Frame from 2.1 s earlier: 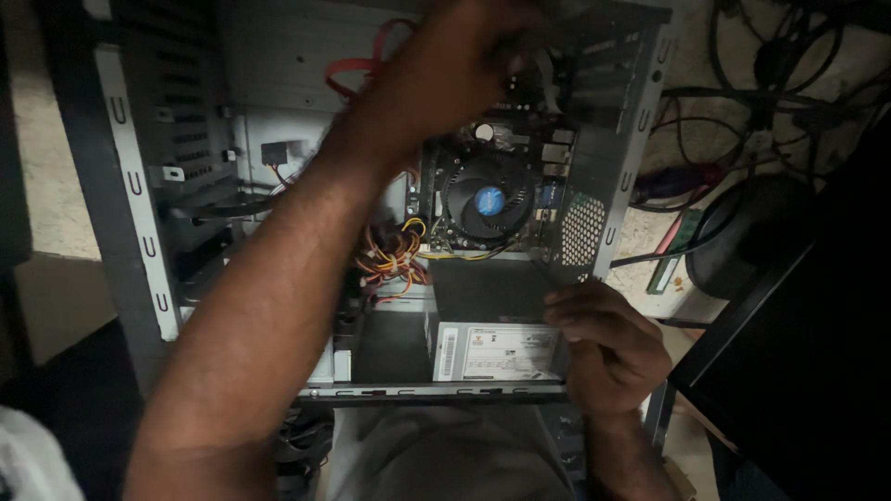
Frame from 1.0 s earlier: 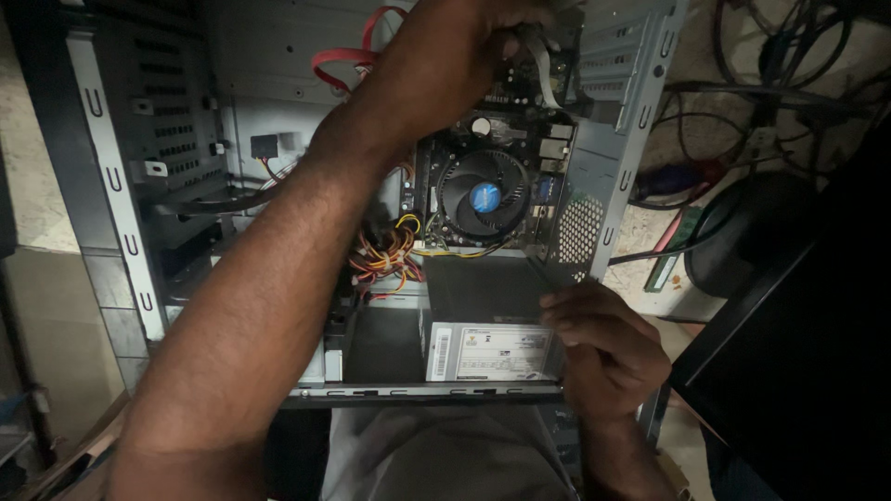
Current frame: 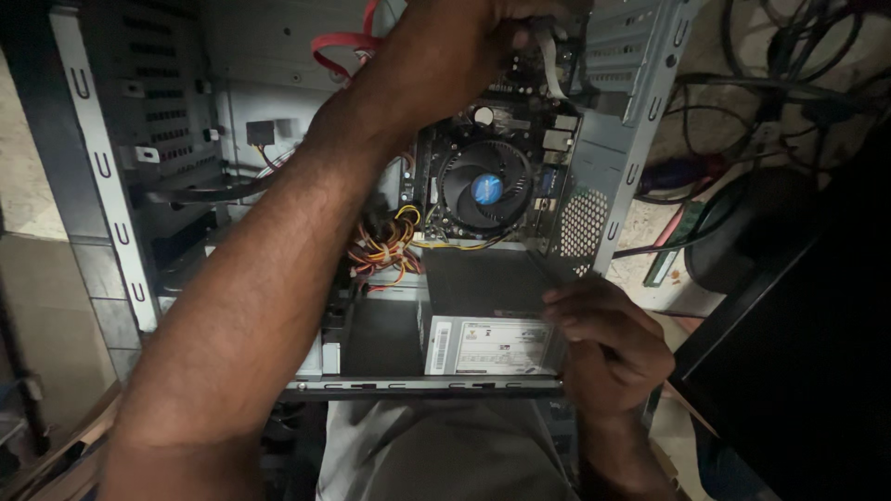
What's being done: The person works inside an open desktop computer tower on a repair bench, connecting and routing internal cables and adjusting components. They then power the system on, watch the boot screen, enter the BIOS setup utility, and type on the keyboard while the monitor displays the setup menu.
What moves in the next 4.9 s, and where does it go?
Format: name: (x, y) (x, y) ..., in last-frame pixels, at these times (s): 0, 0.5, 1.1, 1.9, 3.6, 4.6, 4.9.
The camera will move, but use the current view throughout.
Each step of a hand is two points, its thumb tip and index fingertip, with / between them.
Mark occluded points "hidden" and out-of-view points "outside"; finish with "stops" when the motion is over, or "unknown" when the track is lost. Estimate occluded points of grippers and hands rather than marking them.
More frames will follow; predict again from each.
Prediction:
flat grey internal cable: (550, 58) (547, 59) (547, 62) hidden (456, 121) (439, 66) (430, 51)
left hand: (520, 31)/(560, 8) (506, 37)/(548, 6) (508, 32)/(528, 23) (538, 61)/(553, 42) (371, 115)/(378, 91) (431, 211)/(433, 170) (428, 194)/(422, 158)
right hand: (572, 319)/(566, 325) (575, 319)/(564, 325) (570, 314)/(564, 326) (561, 322)/(552, 327) (571, 62)/(513, 36) (433, 46)/(461, 32) (432, 46)/(447, 23)

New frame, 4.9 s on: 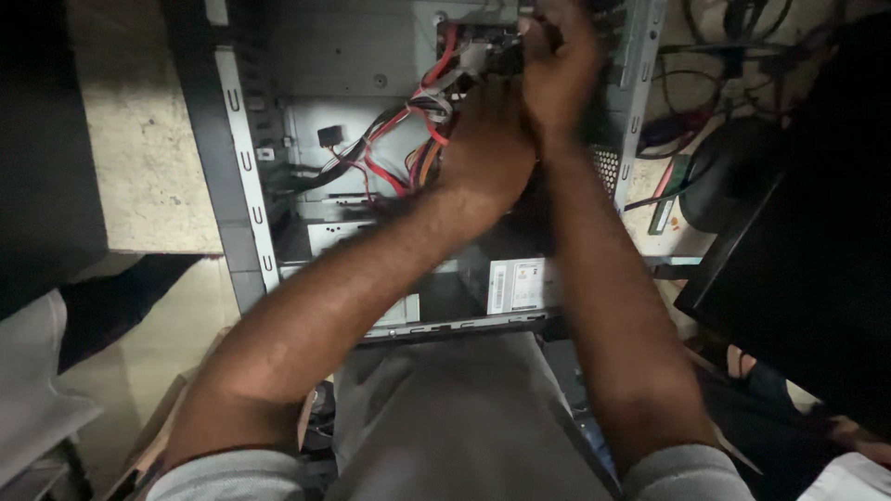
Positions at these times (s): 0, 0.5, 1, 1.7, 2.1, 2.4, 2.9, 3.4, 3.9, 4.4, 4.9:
flat grey internal cable: (523, 28) (493, 27) (494, 25) (497, 25) (500, 27) (502, 29) (498, 34) (500, 30) (515, 26) (498, 29) (477, 34)
left hand: (524, 132)/(514, 108) (511, 130)/(505, 98) (502, 144)/(503, 100) (503, 141)/(505, 98) (505, 135)/(507, 93) (508, 138)/(508, 102) (508, 139)/(511, 104) (506, 130)/(507, 102) (501, 143)/(513, 110) (492, 146)/(505, 107) (484, 152)/(502, 123)
right hand: (525, 24)/(537, 7) (499, 19)/(497, 6) (504, 16)/(495, 8) (507, 16)/(499, 6) (504, 16)/outside (505, 18)/outside (491, 30)/(498, 11) (499, 17)/outside (513, 29)/(506, 8) (493, 23)/outside (497, 38)/outside

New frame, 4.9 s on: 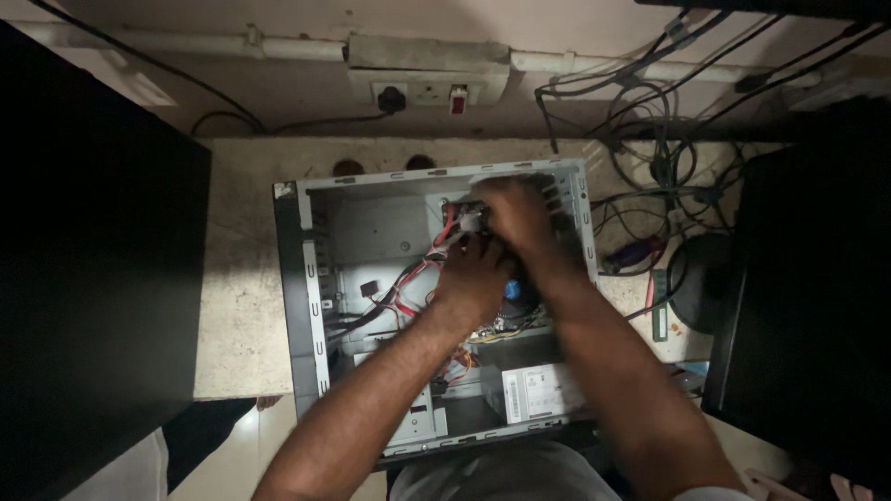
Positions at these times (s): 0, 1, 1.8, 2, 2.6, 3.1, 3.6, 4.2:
flat grey internal cable: (477, 207) (474, 196) (476, 194) (472, 197) (474, 200) (482, 208) (514, 205) (503, 210)
red and black cable bundle: (432, 253) (432, 253) (430, 256) (425, 257) (427, 259) (423, 262) (419, 262) (415, 265)
left hand: (495, 285)/(505, 263) (491, 292)/(503, 259) (489, 295)/(503, 271) (487, 299)/(500, 273) (491, 304)/(507, 275) (488, 298)/(501, 270) (488, 291)/(494, 262) (477, 293)/(491, 266)
right hand: (492, 208)/(472, 186) (483, 209)/(472, 186) (486, 207)/(472, 189) (482, 203)/(465, 189) (478, 207)/(464, 197) (480, 208)/(472, 204) (515, 203)/(512, 188) (501, 205)/(499, 187)

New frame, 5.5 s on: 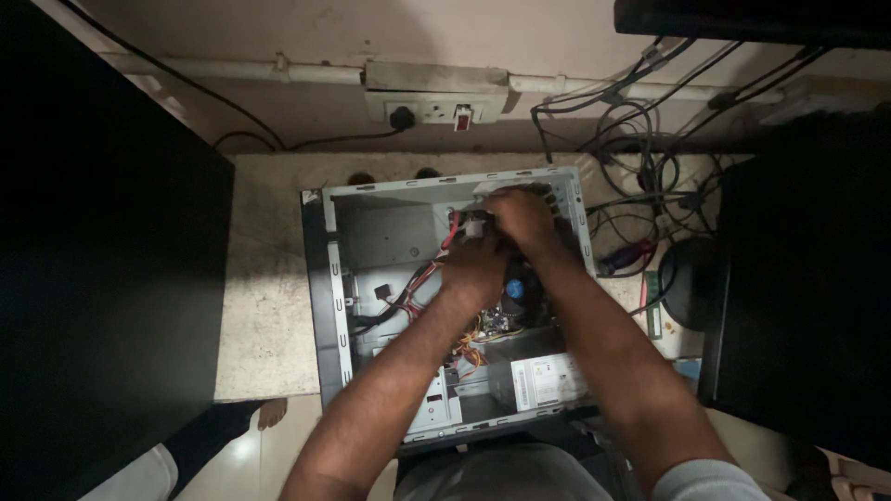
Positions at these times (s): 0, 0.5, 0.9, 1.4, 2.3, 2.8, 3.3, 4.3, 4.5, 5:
open desktop computer tower: (448, 303) (448, 303) (448, 303) (448, 303) (544, 328) (589, 345) (563, 321) (553, 330) (560, 328) (563, 326)
black power cord: (649, 303) (649, 303) (649, 303) (649, 303) (649, 303) (649, 303) (668, 331) (712, 364) (717, 376) (740, 390)
flat grey internal cable: (489, 210) (484, 208) (517, 211) (536, 228) stops
red and black cable bundle: (436, 260) (436, 262) (438, 272) (457, 271) (492, 268) stops
left hand: (496, 274)/(505, 252) (491, 278)/(498, 261) (499, 275)/(498, 262) (515, 246)/(507, 237) (622, 258)/(605, 236) (649, 284)/(637, 266) (496, 367)/(476, 365) (494, 389)/(448, 380) (500, 389)/(455, 380) (507, 390)/(464, 380)
right hand: (495, 209)/(479, 202) (495, 209)/(485, 202) (540, 221)/(536, 223) (611, 356)/(601, 338) (694, 375)/(691, 365) (737, 359)/(736, 348) (698, 376)/(692, 359) (708, 396)/(700, 378) (701, 399)/(695, 382) (694, 406)/(683, 398)

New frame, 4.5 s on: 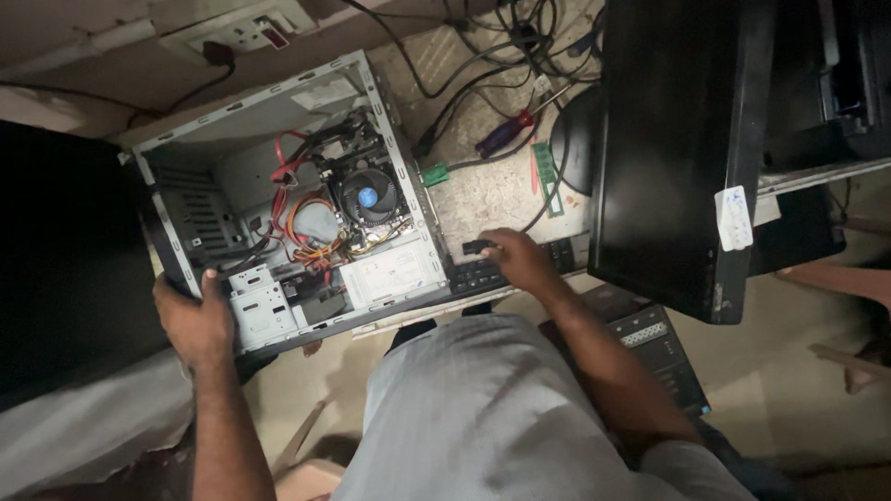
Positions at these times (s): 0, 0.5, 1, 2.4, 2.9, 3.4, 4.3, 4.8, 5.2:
open desktop computer tower: (290, 212) (294, 209) (287, 209) (281, 215) (294, 214) (278, 211) (247, 228) (253, 233) (267, 230)
black power cord: (526, 227) (519, 235) (523, 227) (501, 215) (484, 200) (457, 233) stops
left hand: (212, 273)/(163, 271) (219, 273)/(170, 270) (218, 273)/(165, 275) (206, 273)/(151, 275) (195, 263)/(149, 266) (127, 256)/(191, 246) (120, 257)/(155, 255) (159, 231)/(107, 235) (166, 225)/(129, 236)
right hand: (482, 252)/(480, 236) (472, 259)/(471, 254) (467, 260)/(466, 253) (457, 260)/(454, 253) (455, 248)/(441, 240) (412, 207)/(412, 181) (335, 243)/(349, 201) (343, 263)/(346, 221) (355, 266)/(356, 232)

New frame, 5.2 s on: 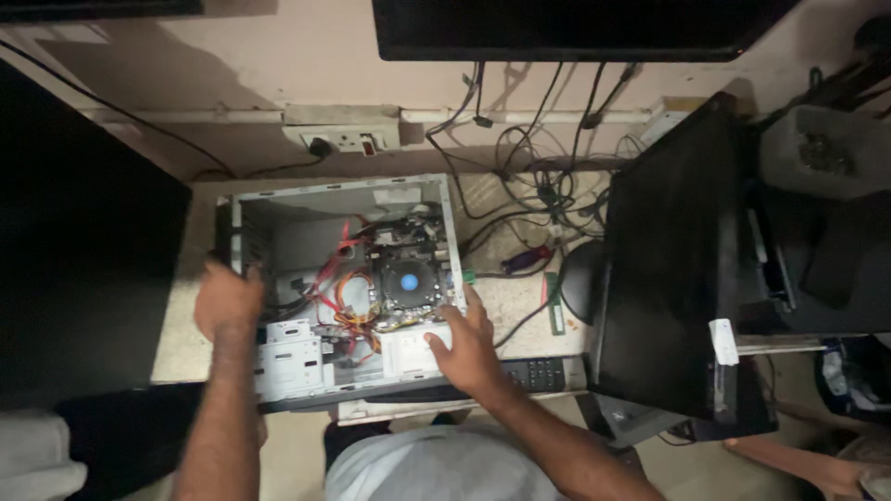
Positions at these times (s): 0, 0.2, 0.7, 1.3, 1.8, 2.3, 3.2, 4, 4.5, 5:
right hand: (429, 339)/(440, 310) (433, 339)/(445, 320) (432, 344)/(445, 330) (433, 347)/(446, 333) (432, 350)/(446, 336) (515, 335)/(521, 325) (520, 339)/(525, 336) stops

